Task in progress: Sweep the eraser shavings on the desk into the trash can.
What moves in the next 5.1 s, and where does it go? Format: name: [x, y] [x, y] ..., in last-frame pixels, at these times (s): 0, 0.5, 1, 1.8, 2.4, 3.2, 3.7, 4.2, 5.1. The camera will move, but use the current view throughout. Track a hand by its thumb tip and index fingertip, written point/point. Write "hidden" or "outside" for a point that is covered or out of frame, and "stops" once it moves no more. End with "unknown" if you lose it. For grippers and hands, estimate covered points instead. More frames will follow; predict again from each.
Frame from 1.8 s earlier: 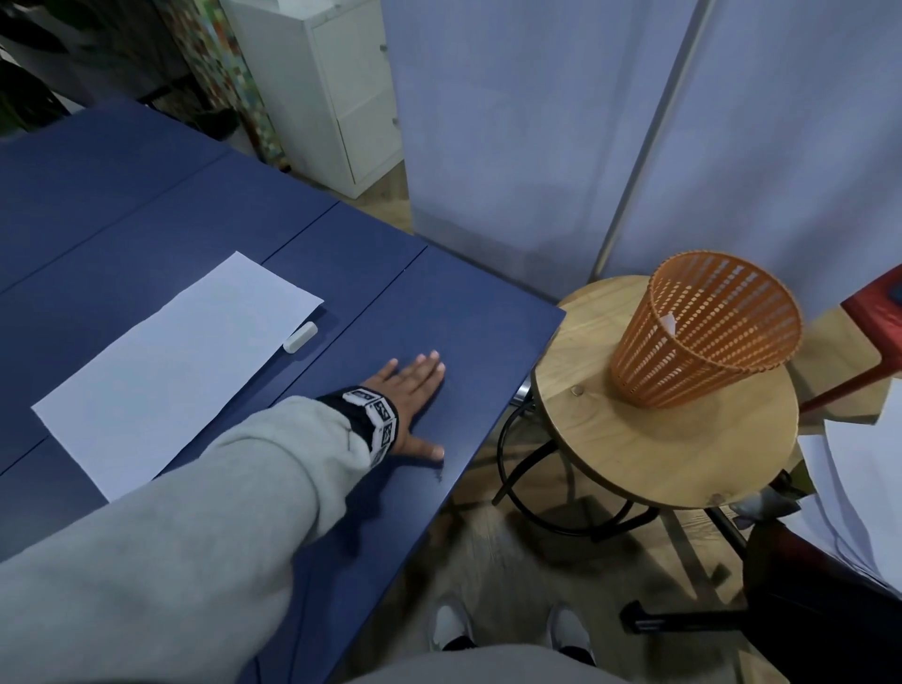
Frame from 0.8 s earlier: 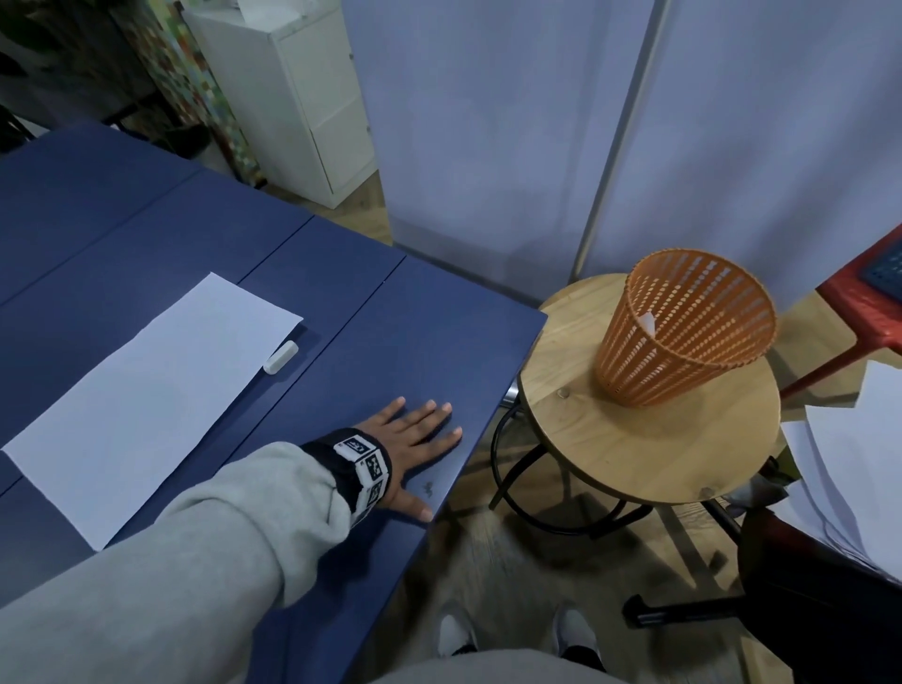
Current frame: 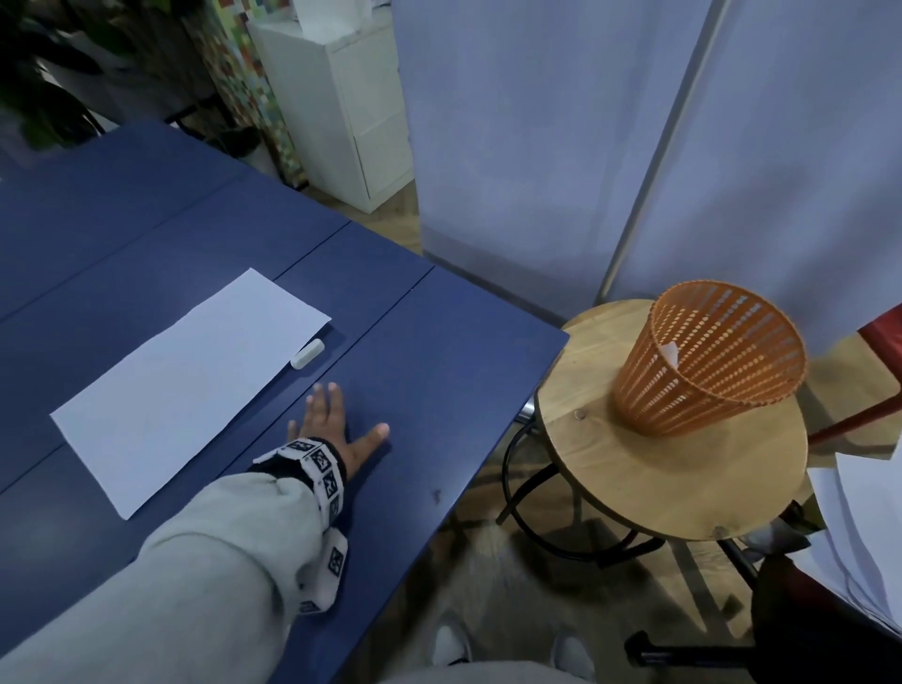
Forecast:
orange plastic mesh trash basket: [706, 360] [706, 360] [706, 360] [706, 360] [706, 360] [706, 360] [706, 360] [706, 360] [668, 428]

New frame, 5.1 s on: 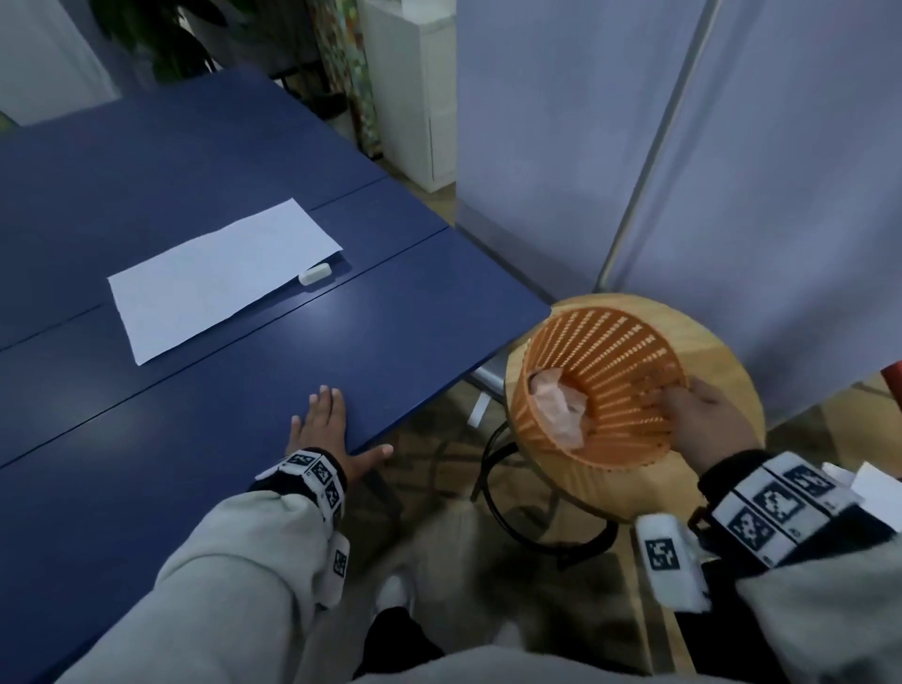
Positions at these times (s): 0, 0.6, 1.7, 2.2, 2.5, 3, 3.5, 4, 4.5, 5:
orange plastic mesh trash basket: [596, 389] [468, 511] [435, 469] [445, 463] [434, 463] [459, 453] [435, 464] [456, 465] [463, 488] [440, 471]
left hand: [387, 446]/[333, 389] [413, 463]/[376, 372] [413, 437]/[364, 378] [428, 433]/[408, 368] [382, 416]/[320, 379] [442, 468]/[431, 401] [377, 402]/[298, 378] [445, 394]/[394, 350] [451, 419]/[430, 388] [338, 361]/[296, 320]
right hand: [662, 393]/[644, 385] [499, 461]/[497, 483] [457, 435]/[454, 445] [459, 432]/[453, 439] [462, 430]/[456, 437] [457, 433]/[455, 439] [464, 435]/[462, 441] [464, 432]/[459, 444] [450, 447]/[449, 453] [466, 441]/[461, 453]

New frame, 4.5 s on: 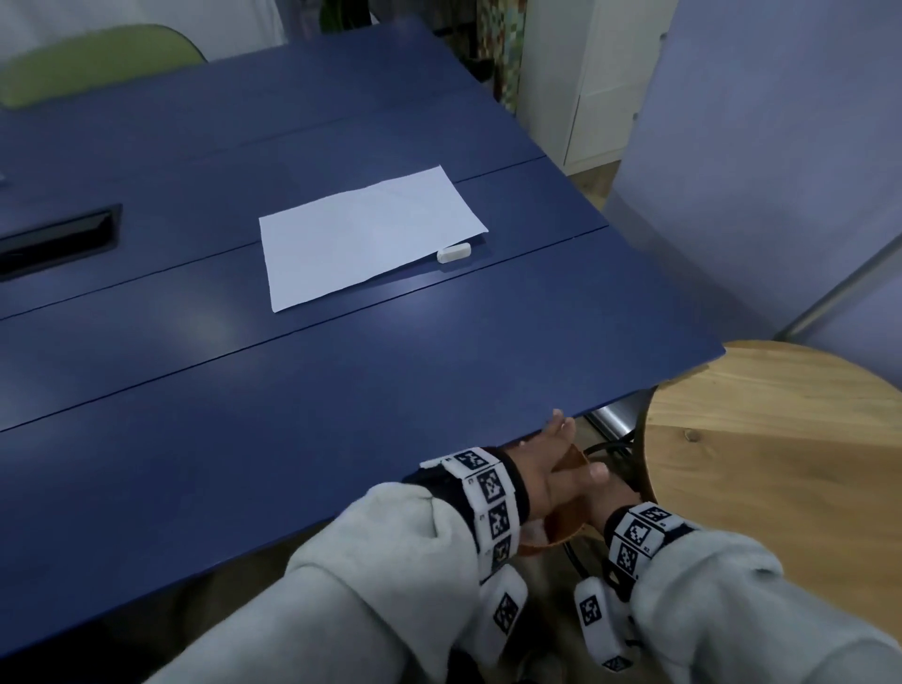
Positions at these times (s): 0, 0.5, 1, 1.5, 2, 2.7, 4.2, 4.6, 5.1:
orange plastic mesh trash basket: [558, 519] [533, 483] [548, 485] [552, 477] [553, 487] [533, 514] [509, 489] [539, 512] [697, 469]
left hand: [597, 462]/[567, 413] [463, 354]/[426, 298] [554, 456]/[563, 399] [549, 327]/[530, 270] [606, 436]/[598, 372] [446, 441]/[401, 378] [494, 497]/[472, 422] [528, 506]/[528, 437] [699, 411]/[668, 337]
right hand: [565, 479]/[561, 484] [583, 476]/[570, 486] [584, 481]/[575, 490] [596, 478]/[586, 484] [593, 482]/[587, 484] [589, 505]/[582, 521] [540, 468]/[536, 474] [580, 497]/[567, 500] [768, 462]/[744, 471]

